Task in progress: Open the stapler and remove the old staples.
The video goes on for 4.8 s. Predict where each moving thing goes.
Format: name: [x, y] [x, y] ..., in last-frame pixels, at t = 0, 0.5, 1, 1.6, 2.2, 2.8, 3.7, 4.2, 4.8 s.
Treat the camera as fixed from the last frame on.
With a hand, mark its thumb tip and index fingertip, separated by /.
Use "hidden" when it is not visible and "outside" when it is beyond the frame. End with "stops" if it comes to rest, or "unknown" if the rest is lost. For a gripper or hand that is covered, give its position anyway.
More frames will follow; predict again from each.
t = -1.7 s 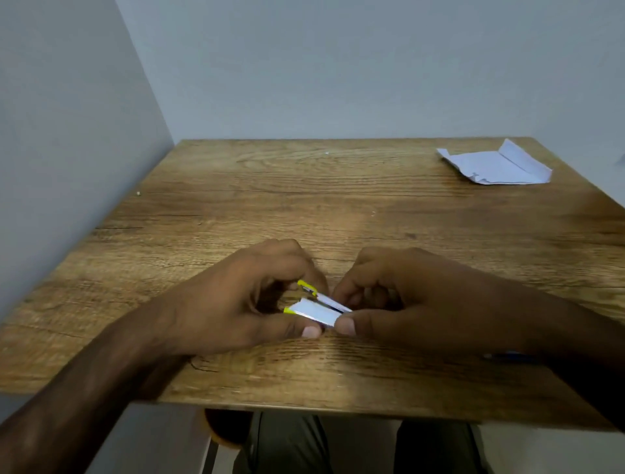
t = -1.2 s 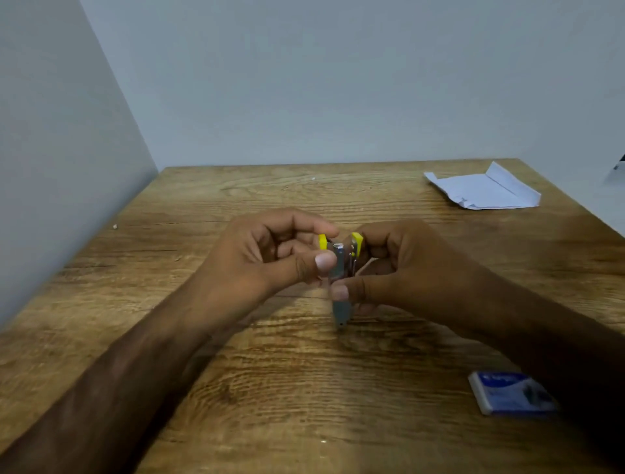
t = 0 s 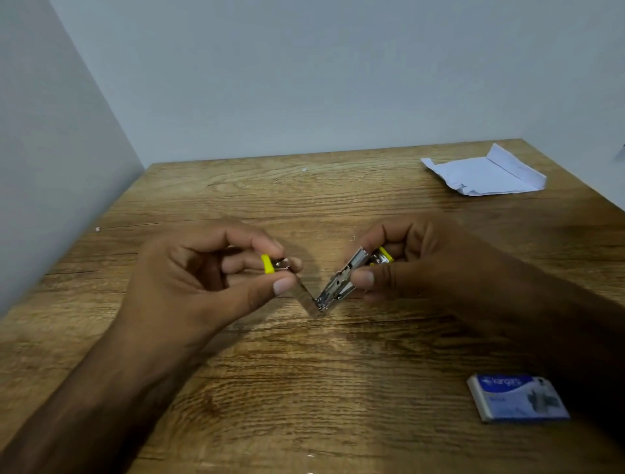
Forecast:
silver stapler with yellow tips: [325, 291] [298, 312] [303, 316] [330, 302] [332, 301] [336, 299] [342, 306] [341, 305] [322, 277]
short strip of old staples: hidden [369, 282] [370, 289] [376, 286] [369, 290] [373, 284] [359, 268] [355, 267] [345, 254]
left hand: [292, 292]/[279, 260] [237, 338]/[232, 307] [299, 340]/[312, 307] [348, 311]/[367, 291] [356, 309]/[347, 301] [327, 301]/[352, 293] [353, 283]/[378, 278] [347, 278]/[371, 273] [337, 265]/[356, 261]
right hand: [358, 286]/[349, 268] [363, 301]/[355, 284] [373, 303]/[356, 289] [365, 304]/[359, 288] [364, 305]/[358, 289] [367, 298]/[363, 282] [378, 250]/[358, 214] [374, 246]/[368, 192] [364, 259]/[357, 212]

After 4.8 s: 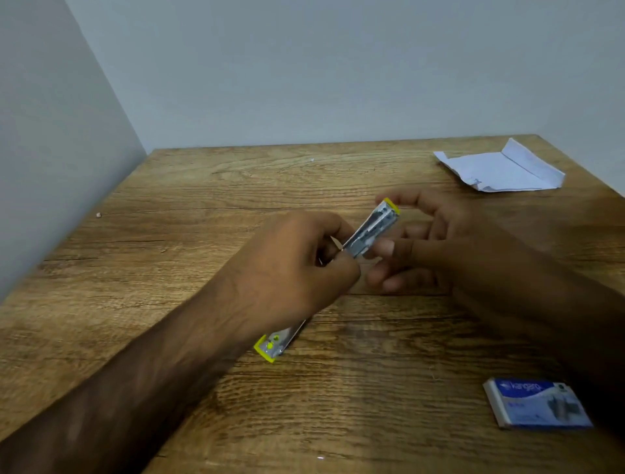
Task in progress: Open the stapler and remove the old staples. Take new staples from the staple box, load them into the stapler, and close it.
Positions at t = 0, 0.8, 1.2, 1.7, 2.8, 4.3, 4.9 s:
silver stapler with yellow tips: [334, 272] [391, 220] [368, 245] [351, 260] [345, 280] [361, 312] [394, 308]
short strip of old staples: [357, 248] [377, 221] [388, 206] [375, 224] hidden outside outside
left hand: [350, 260]/[369, 256] [379, 217]/[389, 185] [370, 218]/[391, 220] [365, 232]/[378, 245] [368, 249]/[380, 256] [387, 298]/[391, 289] [387, 304]/[404, 309]
right hand: [378, 254]/[370, 204] [410, 221]/[376, 209] [398, 220]/[375, 220] [383, 234]/[380, 215] [379, 244]/[381, 243] outside [463, 308]/[436, 271]

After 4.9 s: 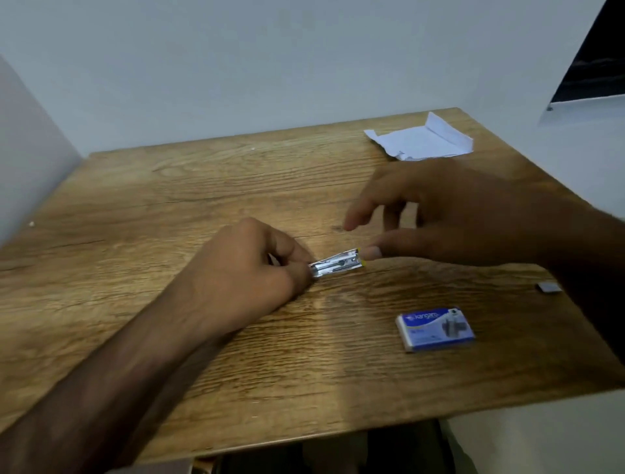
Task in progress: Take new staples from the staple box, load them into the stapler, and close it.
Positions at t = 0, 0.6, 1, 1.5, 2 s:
silver stapler with yellow tips: [317, 269] [303, 274] [285, 285] stops
left hand: [313, 266]/[327, 268] [316, 241]/[305, 236] [421, 382]/[395, 313] [417, 357]/[397, 329] [403, 365]/[386, 332]
right hand: [363, 256]/[344, 230] [351, 260]/[330, 229] [460, 398]/[402, 305] [456, 363]/[409, 303] [433, 319]/[406, 299]

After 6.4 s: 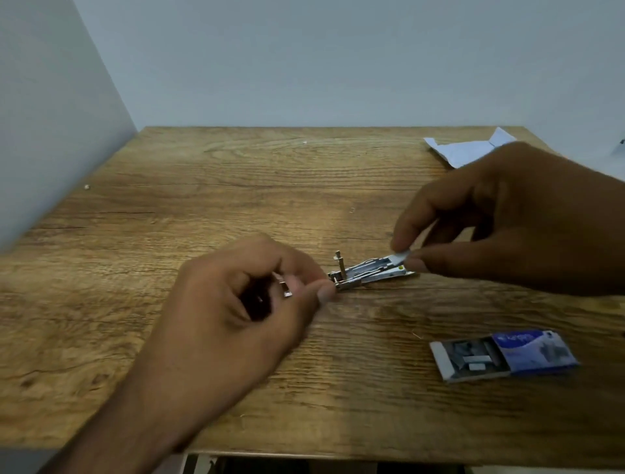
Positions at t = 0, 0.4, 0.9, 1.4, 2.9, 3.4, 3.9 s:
silver stapler with yellow tips: [337, 280] [336, 282] [339, 278] [337, 277] hidden [389, 271] [370, 277]
short strip of new staples: [397, 258] [361, 264] [368, 270] [359, 271] hidden hidden hidden
left hand: [336, 296]/[328, 293] [368, 293]/[351, 256] [363, 285]/[358, 270] [361, 282]/[356, 269] unknown
right hand: [414, 287]/[393, 271] [378, 271]/[357, 263] [385, 275]/[367, 269] [390, 279]/[365, 278] unknown

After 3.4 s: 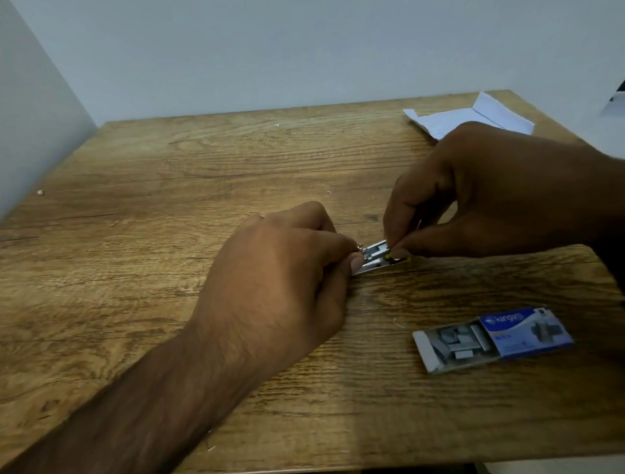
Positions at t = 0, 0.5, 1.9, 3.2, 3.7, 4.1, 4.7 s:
silver stapler with yellow tips: [363, 261] [343, 269] [345, 176] [342, 184] [337, 190] [325, 199] [303, 264]
left hand: [362, 256]/[367, 263] [366, 269]/[362, 247] [333, 171]/[336, 166] [343, 180]/[347, 179] [339, 184]/[350, 161] [336, 185]/[331, 187] [324, 249]/[309, 262]
right hand: [403, 253]/[387, 254] [405, 254]/[390, 252] [381, 154]/[368, 114] [356, 162]/[347, 116] [359, 171]/[342, 125] [362, 170]/[344, 138] [453, 262]/[430, 238]

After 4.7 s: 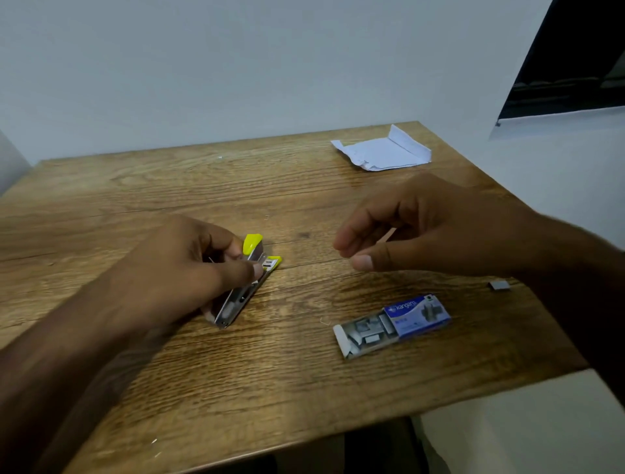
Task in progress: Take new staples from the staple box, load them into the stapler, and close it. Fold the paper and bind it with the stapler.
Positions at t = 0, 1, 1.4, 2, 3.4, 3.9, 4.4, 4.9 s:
silver stapler with yellow tips: [244, 281] [237, 288] [237, 288] [237, 288] [237, 288] [234, 279] [221, 279] [221, 296]
blue staple box: [393, 324] [390, 325] [386, 308] [379, 304] [388, 308] [402, 310] [407, 312] [407, 312]
left hand: [260, 265]/[248, 278] [377, 383]/[364, 346] [357, 326]/[362, 324] [362, 319]/[357, 299] [367, 336]/[373, 302] [248, 291]/[235, 283] [249, 291]/[231, 273] unknown
right hand: [358, 265]/[340, 248] [413, 351]/[377, 301] [397, 340]/[372, 294] [383, 337]/[371, 299] [383, 338]/[363, 293] [414, 348]/[370, 293] [359, 199]/[359, 191] [412, 150]/[400, 142]

